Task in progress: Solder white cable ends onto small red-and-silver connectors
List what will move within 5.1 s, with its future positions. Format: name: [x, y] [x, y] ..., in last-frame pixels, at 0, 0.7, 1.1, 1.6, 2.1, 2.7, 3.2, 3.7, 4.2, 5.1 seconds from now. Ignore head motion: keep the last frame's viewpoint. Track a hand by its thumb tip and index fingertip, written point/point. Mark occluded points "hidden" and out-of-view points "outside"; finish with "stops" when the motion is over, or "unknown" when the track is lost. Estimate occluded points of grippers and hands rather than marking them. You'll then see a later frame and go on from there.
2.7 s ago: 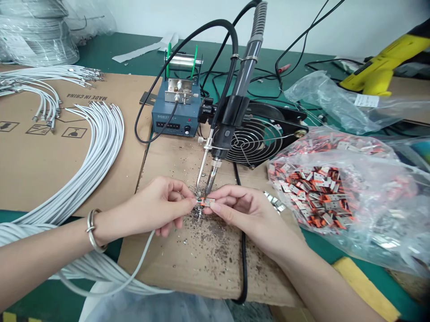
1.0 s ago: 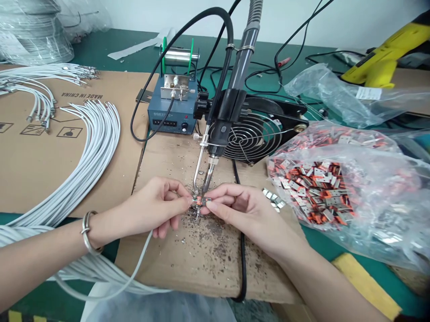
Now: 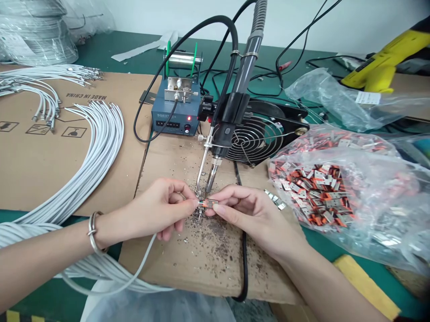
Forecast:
white cable: [143, 263] [144, 261] [145, 259] [146, 257] [145, 259] [149, 265] [197, 319] hidden hidden hidden
red-and-silver connector: [210, 204] [209, 201] [210, 200] [211, 200] [209, 199] [210, 210] [237, 298] hidden hidden hidden
white cable: hidden hidden hidden hidden hidden hidden hidden [49, 187] outside outside
left hand: [203, 202]/[195, 212] [200, 200]/[194, 209] [202, 200]/[195, 209] [202, 199]/[195, 210] [200, 199]/[194, 208] [204, 214]/[197, 222] [218, 311]/outside [71, 201]/[78, 206] outside outside
right hand: [211, 207]/[209, 204] [209, 205]/[208, 199] [210, 202]/[208, 197] [212, 202]/[209, 197] [209, 204]/[208, 198] [211, 215]/[209, 211] [270, 291]/[252, 278] unknown

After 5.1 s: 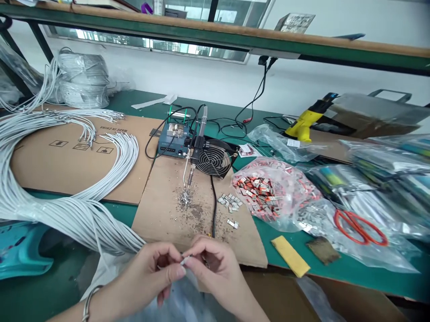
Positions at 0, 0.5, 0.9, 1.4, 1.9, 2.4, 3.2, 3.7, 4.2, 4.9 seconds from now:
white cable: [183, 262] [178, 262] [179, 268] [180, 259] [181, 256] [183, 257] [179, 253] [179, 255] [175, 268] [149, 269]
left hand: [189, 265]/[179, 273] [179, 260]/[176, 280] [181, 263]/[178, 286] [180, 259]/[179, 276] [178, 259]/[181, 264] [176, 260]/[182, 259] [185, 257]/[174, 272] [187, 259]/[176, 274] [178, 262]/[174, 288] [166, 246]/[163, 260]
right hand: [185, 257]/[185, 262] [185, 256]/[179, 256] [186, 263]/[177, 267] [185, 257]/[180, 255] [188, 256]/[179, 252] [190, 258]/[181, 252] [179, 252]/[177, 252] [183, 248]/[186, 260] [181, 268]/[178, 262] [236, 220]/[233, 208]

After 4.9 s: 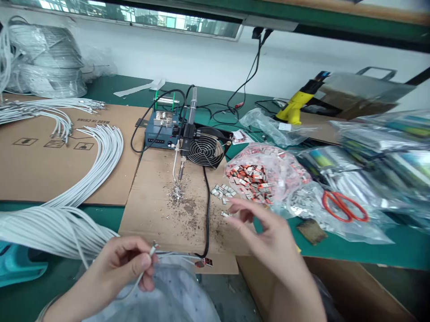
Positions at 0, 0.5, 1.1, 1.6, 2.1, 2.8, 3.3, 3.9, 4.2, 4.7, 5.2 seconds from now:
white cable: [136, 283] [140, 261] [123, 265] [141, 221] [145, 215] stops
red-and-silver connector: hidden hidden [234, 174] [180, 187] [182, 183] stops
left hand: [155, 254]/[153, 267] [158, 231]/[155, 240] [160, 227]/[156, 237] [174, 185]/[171, 190] [174, 187]/[178, 189] [176, 186]/[178, 189] [177, 187]/[178, 187] [177, 186]/[178, 188] [177, 187]/[178, 190] stops
right hand: [231, 214]/[227, 202] [240, 180]/[238, 183] [239, 180]/[234, 182] [180, 188]/[180, 187] [181, 183]/[182, 184] stops

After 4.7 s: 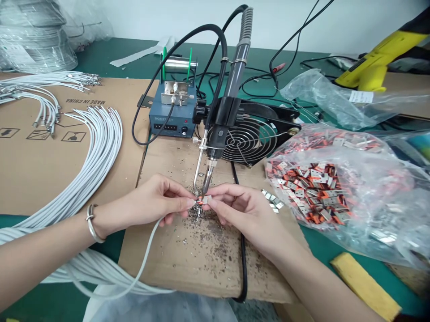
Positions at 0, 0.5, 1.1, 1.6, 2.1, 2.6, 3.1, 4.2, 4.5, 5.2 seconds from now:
red-and-silver connector: [206, 199] [207, 200] [207, 200] [206, 200] [208, 201] [205, 202] [205, 204] [205, 211] [206, 206] [206, 204]
left hand: [198, 202]/[199, 208] [199, 202]/[199, 211] [199, 202]/[199, 211] [199, 203]/[199, 212] [199, 202]/[200, 214] [197, 203]/[197, 213] [199, 208]/[195, 212] [200, 213]/[198, 219] [198, 206]/[196, 214] [199, 205]/[196, 212]
right hand: [205, 202]/[204, 195] [206, 202]/[205, 196] [207, 201]/[204, 196] [206, 203]/[204, 197] [209, 204]/[205, 198] [206, 205]/[203, 198] [206, 205]/[203, 203] [204, 214]/[199, 212] [204, 209]/[202, 203] [205, 206]/[204, 201]

